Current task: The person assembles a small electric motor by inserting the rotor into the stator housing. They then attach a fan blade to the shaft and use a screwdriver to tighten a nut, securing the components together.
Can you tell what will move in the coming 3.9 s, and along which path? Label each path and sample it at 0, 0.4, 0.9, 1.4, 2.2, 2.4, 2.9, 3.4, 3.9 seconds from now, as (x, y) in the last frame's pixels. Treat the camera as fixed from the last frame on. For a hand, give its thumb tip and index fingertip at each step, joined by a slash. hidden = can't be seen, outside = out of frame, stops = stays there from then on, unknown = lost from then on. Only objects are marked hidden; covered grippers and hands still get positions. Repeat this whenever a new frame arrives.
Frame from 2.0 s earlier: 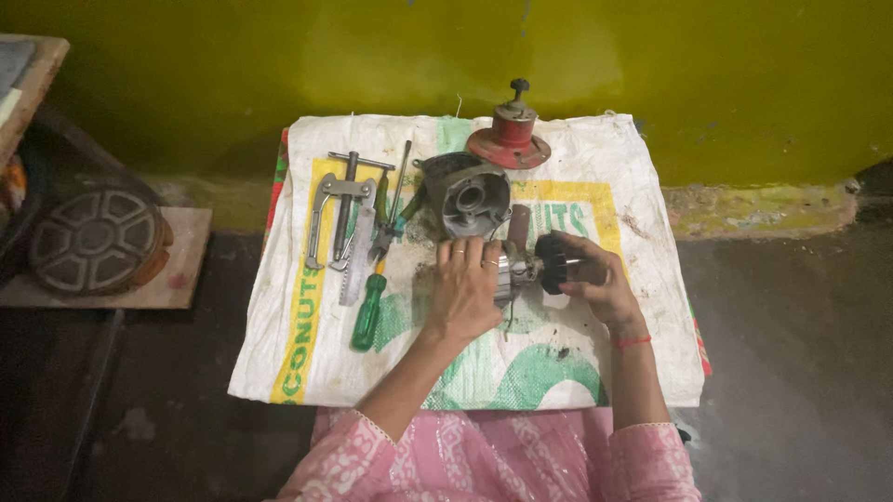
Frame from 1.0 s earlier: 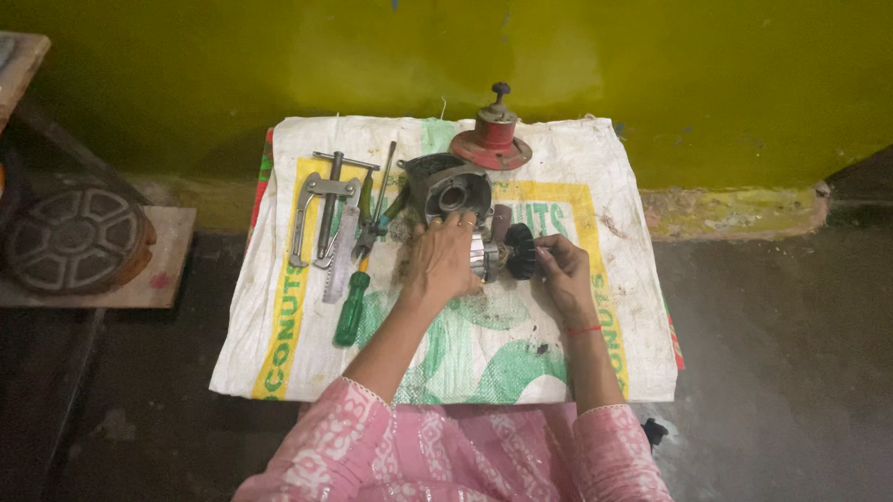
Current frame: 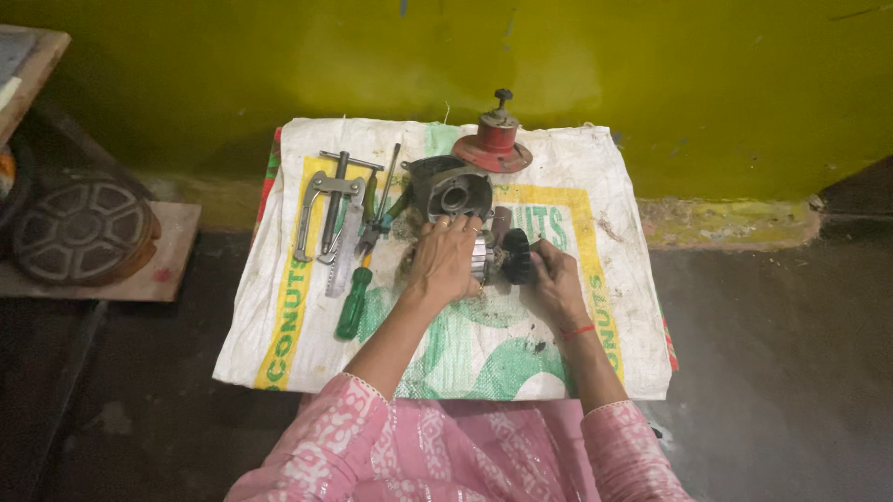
left hand: (466, 287)/(470, 228) (473, 285)/(474, 223) (473, 286)/(474, 228) (474, 286)/(473, 224) (468, 279)/(471, 199) (472, 289)/(467, 194) (472, 289)/(461, 189) (455, 295)/(475, 224) (456, 297)/(476, 225)
right hand: (528, 253)/(531, 264) (520, 251)/(514, 260) (521, 257)/(517, 260) (517, 259)/(517, 259) (479, 292)/(519, 224) (473, 295)/(515, 222) stops

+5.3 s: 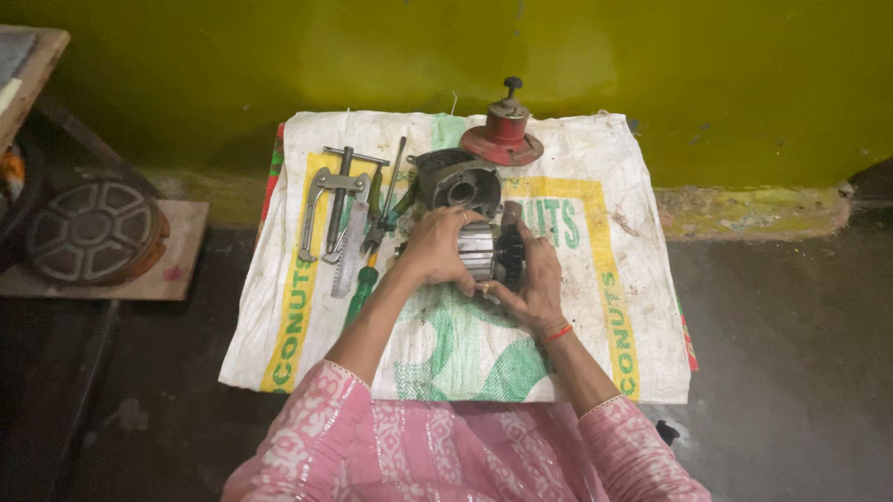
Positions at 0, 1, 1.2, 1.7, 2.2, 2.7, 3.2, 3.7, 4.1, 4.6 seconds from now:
left hand: (468, 290)/(481, 225) (497, 295)/(473, 219) (499, 296)/(471, 220) (491, 287)/(474, 222) (485, 283)/(465, 213) (474, 285)/(463, 214) (471, 275)/(469, 221) (467, 269)/(467, 219) stops
right hand: (483, 287)/(522, 223) (525, 254)/(521, 225) (523, 256)/(520, 225) (520, 258)/(523, 229) (523, 242)/(518, 247) (523, 254)/(515, 244) (527, 264)/(525, 257) (520, 243)/(511, 234) (525, 246)/(527, 245) (512, 219)/(527, 229)

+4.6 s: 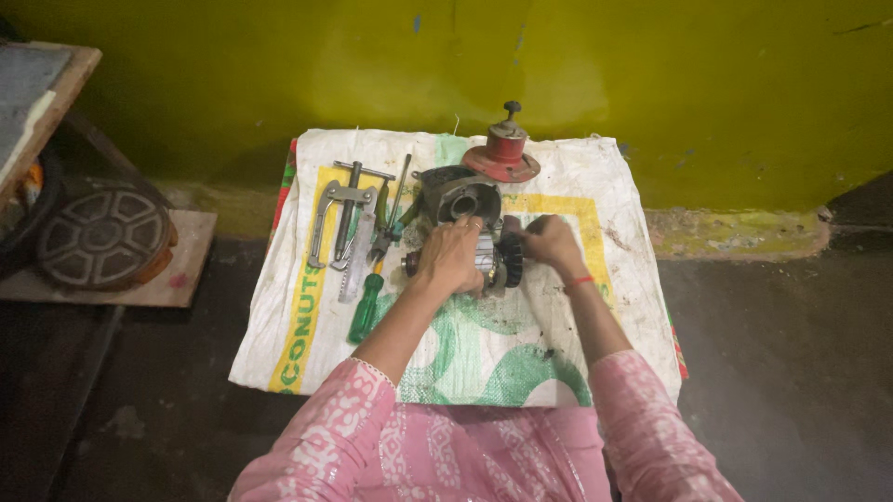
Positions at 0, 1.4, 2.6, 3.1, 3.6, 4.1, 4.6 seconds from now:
brown sandpaper strip: (512, 227) (531, 270) (532, 257) (529, 262) (537, 262) stops
left hand: (472, 276)/(473, 227) (476, 290)/(468, 225) (480, 282)/(471, 225) (479, 292)/(467, 224) (476, 281)/(472, 224) stops
right hand: (513, 230)/(527, 240) (524, 279)/(528, 252) (527, 269)/(527, 240) (524, 275)/(519, 252) (529, 260)/(528, 254) (528, 255)/(526, 254) (535, 249)/(531, 249)

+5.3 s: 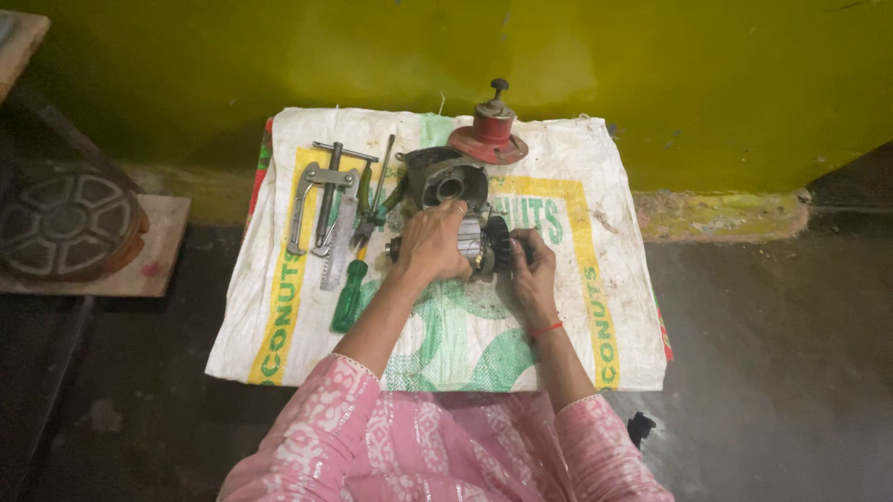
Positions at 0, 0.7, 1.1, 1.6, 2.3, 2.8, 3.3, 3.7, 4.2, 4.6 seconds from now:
right hand: (512, 244)/(507, 240) (515, 241)/(510, 240) (510, 245)/(507, 241) (510, 243)/(507, 240) (513, 242)/(510, 239) (512, 246)/(508, 241) (546, 235)/(538, 233) (521, 241)/(522, 238) stops

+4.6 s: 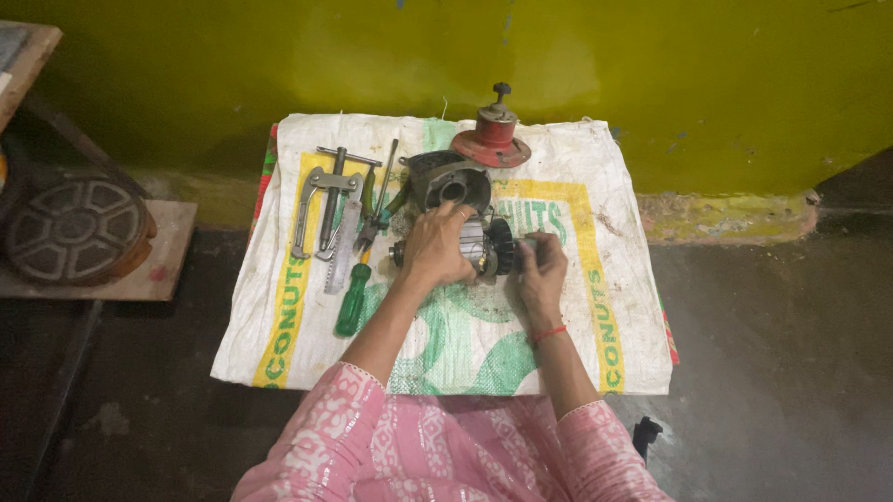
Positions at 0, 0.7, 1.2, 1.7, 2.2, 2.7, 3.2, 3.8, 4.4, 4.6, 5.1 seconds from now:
brown sandpaper strip: (530, 250) (527, 248) (531, 248) (528, 247) (532, 248) (529, 241) (521, 223) stops

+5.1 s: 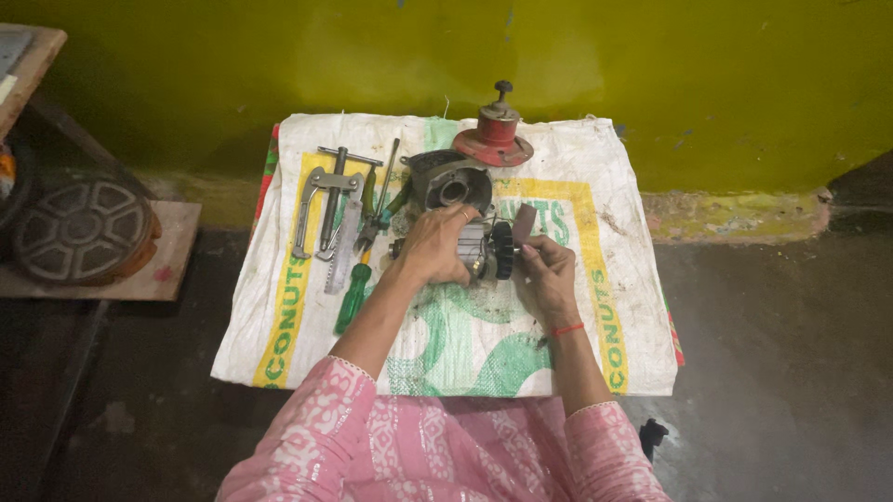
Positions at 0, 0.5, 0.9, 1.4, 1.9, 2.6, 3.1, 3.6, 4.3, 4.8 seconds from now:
right hand: (520, 247)/(516, 246) (517, 250)/(519, 257) (516, 253)/(516, 255) (517, 256)/(515, 252) (515, 277)/(520, 260) (521, 250)/(513, 244) (534, 257)/(529, 263) (523, 259)/(525, 253) (523, 246)/(518, 245) (521, 246)/(525, 258)

